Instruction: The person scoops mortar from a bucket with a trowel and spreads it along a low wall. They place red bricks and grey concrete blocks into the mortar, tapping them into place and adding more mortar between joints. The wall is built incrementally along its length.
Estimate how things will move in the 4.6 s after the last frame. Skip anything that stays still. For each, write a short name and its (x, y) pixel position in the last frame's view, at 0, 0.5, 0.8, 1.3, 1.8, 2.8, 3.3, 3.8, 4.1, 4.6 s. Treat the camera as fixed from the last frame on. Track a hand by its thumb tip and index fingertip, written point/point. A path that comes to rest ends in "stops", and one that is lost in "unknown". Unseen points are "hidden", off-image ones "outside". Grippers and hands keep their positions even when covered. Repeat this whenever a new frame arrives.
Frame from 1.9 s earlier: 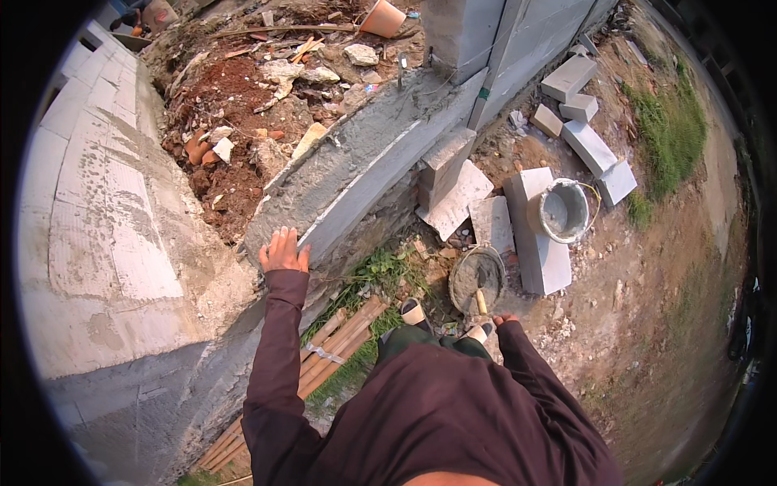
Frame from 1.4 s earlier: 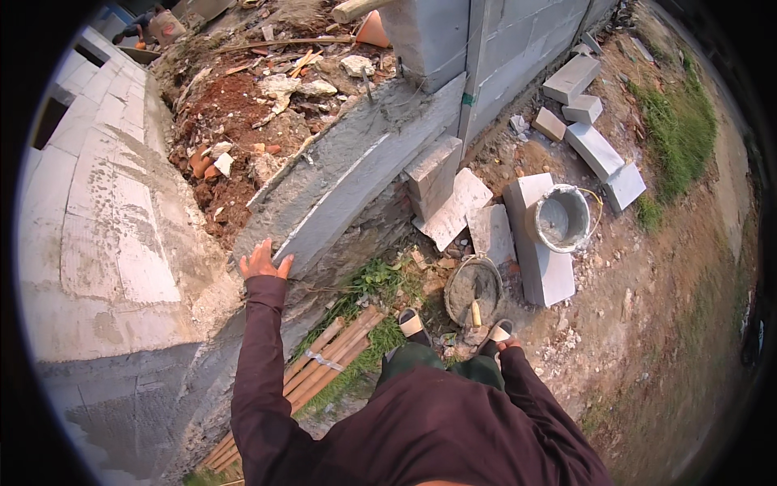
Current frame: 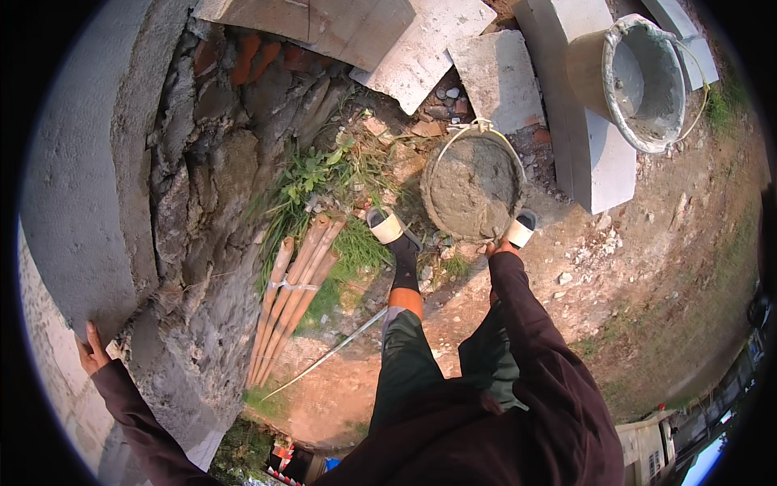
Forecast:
steel trowel with wooden handle: (488, 228) (480, 223) (493, 250) (101, 330) hidden hidden (510, 219) (474, 206) (480, 229) hidden
left hand: (85, 325)/(78, 318) (85, 315)/(77, 315) (111, 301)/(89, 290) (116, 287)/(96, 272) (117, 286)/(94, 273) (110, 294)/(90, 280) (98, 305)/(85, 294) (73, 315)/(69, 306) (97, 305)/(84, 293) (128, 373)/(109, 366)
right hand: (489, 243)/(501, 241) (489, 251)/(498, 244) (535, 264)/(547, 248) outside/(609, 199) unknown

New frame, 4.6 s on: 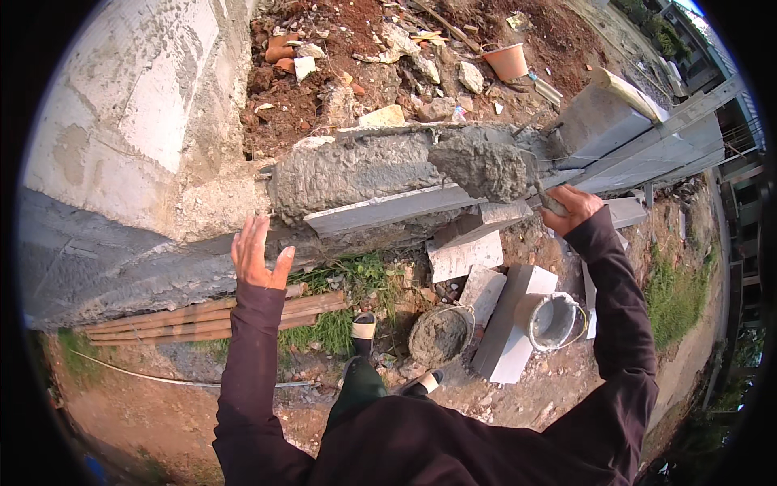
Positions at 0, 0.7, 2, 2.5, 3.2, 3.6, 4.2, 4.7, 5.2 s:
steel trowel with wooden handle: (498, 171) (450, 171) (426, 351) (451, 336) (434, 164) (368, 205) (455, 360) (426, 344) (442, 350)
left hand: (286, 250)/(265, 220) (223, 208)/(211, 188) (152, 163)/(149, 150) (214, 197)/(209, 179) (225, 203)/(216, 188) (224, 205)/(216, 190) (168, 189)/(167, 176) (132, 167)/(131, 159) (164, 184)/(164, 173)
right hand: (543, 216)/(549, 201) (474, 200)/(475, 209) (421, 367)/(427, 368) (472, 362)/(478, 361) (457, 192)/(469, 204) (398, 242)/(418, 237) (451, 376)/(458, 379) (416, 352)/(422, 355) (434, 373)/(440, 373)

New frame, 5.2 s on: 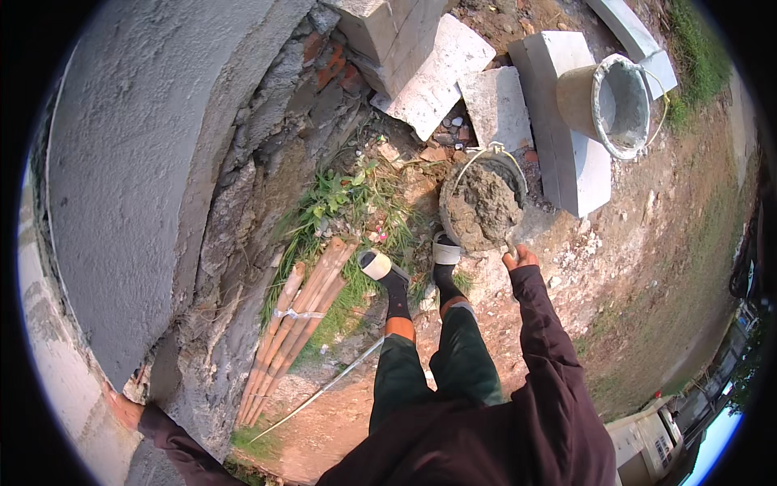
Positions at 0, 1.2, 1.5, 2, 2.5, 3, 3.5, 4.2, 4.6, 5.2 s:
steel trowel with wooden handle: (498, 219) (69, 328) (118, 369) (87, 332) (365, 252) (526, 166) (532, 190) (532, 232) (534, 254) (525, 231)
left hand: (112, 393)/(105, 385) (155, 399)/(162, 326) (154, 406)/(144, 330) (130, 384)/(147, 328) (165, 384)/(148, 396) (412, 420)/(406, 418) (247, 395)/(244, 382) (157, 422)/(142, 412) (178, 410)/(163, 396) (302, 405)/(294, 388)
right hand: (505, 258)/(513, 249) (65, 356)/(62, 328) (129, 398)/(123, 365) (99, 421)/(67, 351) (496, 357)/(500, 321) (550, 236)/(565, 212) (535, 218)/(543, 219) (527, 259)/(529, 263) (525, 279)/(530, 281) (522, 259)/(527, 258)

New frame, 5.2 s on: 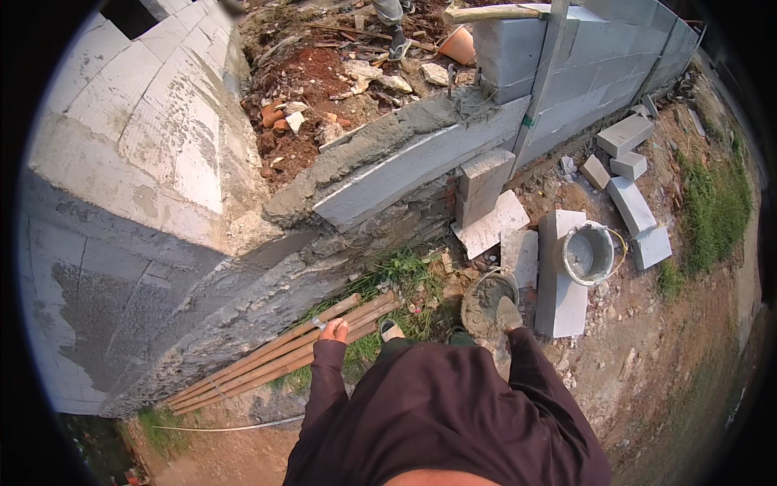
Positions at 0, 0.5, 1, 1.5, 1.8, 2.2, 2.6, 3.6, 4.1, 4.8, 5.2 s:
steel trowel with wooden handle: (509, 317) (511, 289) (512, 312) (507, 302) (506, 332) (480, 412) (515, 362) (519, 371) (523, 335) (522, 338) (518, 340)
smooth pinkish-red brick: hidden hidden outside outside outside (345, 7) outside (436, 101) (436, 105) (435, 101) (430, 107)
orange-red brick with white patches: hidden hidden (349, 41) (349, 41) (349, 41) (349, 41) (349, 41) (349, 41) (349, 41) (349, 41) (342, 59)
left hand: (344, 324)/(340, 320) (338, 329)/(335, 328) (291, 262)/(294, 257) (235, 139)/(235, 128) (339, 17)/(316, 1) (362, 23)/(336, 9) (303, 12)/outside (429, 132)/(424, 94) (438, 133)/(424, 102) (444, 121)/(434, 94) (343, 65)/(321, 51)
right hand: (502, 334)/(506, 337) (515, 316)/(520, 313) (507, 322)/(513, 324) (496, 313)/(506, 313) (490, 353)/(499, 354) (464, 421)/(469, 425) (500, 381)/(504, 383) (509, 385)/(512, 388) (515, 356)/(520, 357) (516, 358)/(519, 359) (512, 359)/(515, 361)

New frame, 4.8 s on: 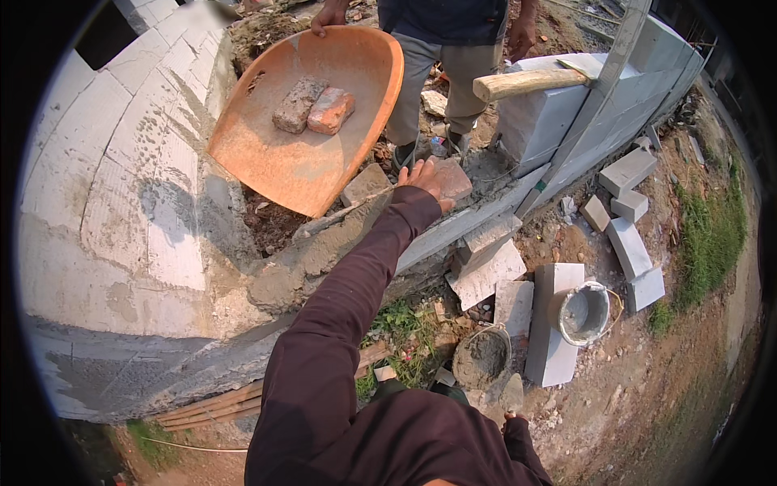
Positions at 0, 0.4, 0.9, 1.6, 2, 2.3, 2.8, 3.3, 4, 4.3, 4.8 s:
steel trowel with wooden handle: (512, 396) (508, 399) (492, 413) (490, 398) (492, 385) (492, 400) (495, 380) (491, 407) (479, 420) (500, 383) (473, 364)
orange-red brick with white patches: (330, 111) (333, 108) (363, 109) (293, 159) (378, 220) (382, 220) (383, 218) (375, 220) stops
mortar-crusted red brick: (299, 104) (299, 104) (299, 104) (299, 104) (299, 104) (299, 104) (299, 104) (282, 84) (280, 114) (153, 195) (169, 280)
left hand: (453, 204)/(444, 167) (334, 117)/(307, 96) (367, 124)/(346, 100) (290, 220)/(262, 129) (380, 251)/(370, 205) (377, 244)/(378, 207) (379, 246)/(378, 211) (297, 85)/(272, 69) (278, 122)/(256, 104) (149, 213)/(132, 196) (167, 358)/(151, 359)
right hand: (505, 415)/(508, 415) (501, 418)/(504, 419) (483, 430)/(486, 431) (481, 417)/(484, 418) (482, 408)/(486, 408) (483, 420)/(488, 420) (488, 402)/(492, 403) (482, 425)/(484, 426) (469, 436)/(471, 438) (487, 406)/(497, 406) (468, 373)/(474, 373)

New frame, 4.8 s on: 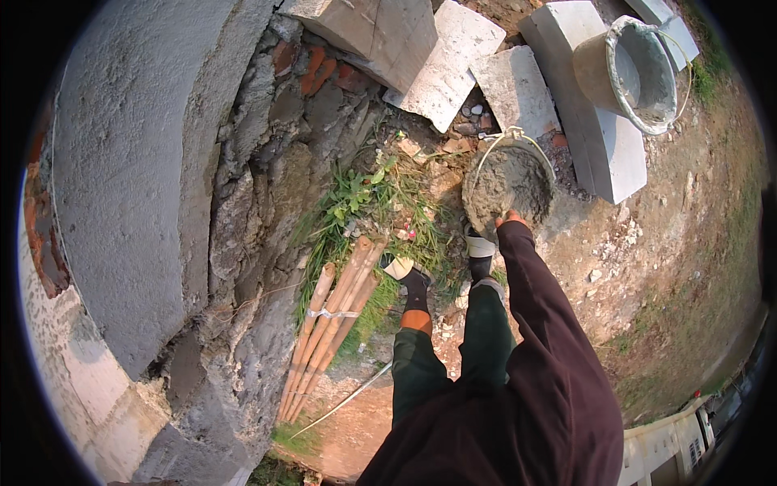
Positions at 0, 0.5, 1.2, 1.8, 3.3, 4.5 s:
steel trowel with wooden handle: (503, 202) (518, 212) (70, 317) (86, 338) (400, 352) (581, 255)
mortar-crusted red brick: (91, 435) (159, 477) (194, 468) (165, 442) (81, 318) (86, 335)
left hand: outside outside (225, 482)/(202, 472) (200, 456)/(167, 436) (122, 328)/(82, 291) (192, 412)/(190, 399)
right hand: (501, 219)/(510, 214) (543, 256)/(551, 239) (56, 329)/(42, 323) (97, 406)/(79, 340) (447, 422)/(464, 378) (590, 292)/(605, 281)

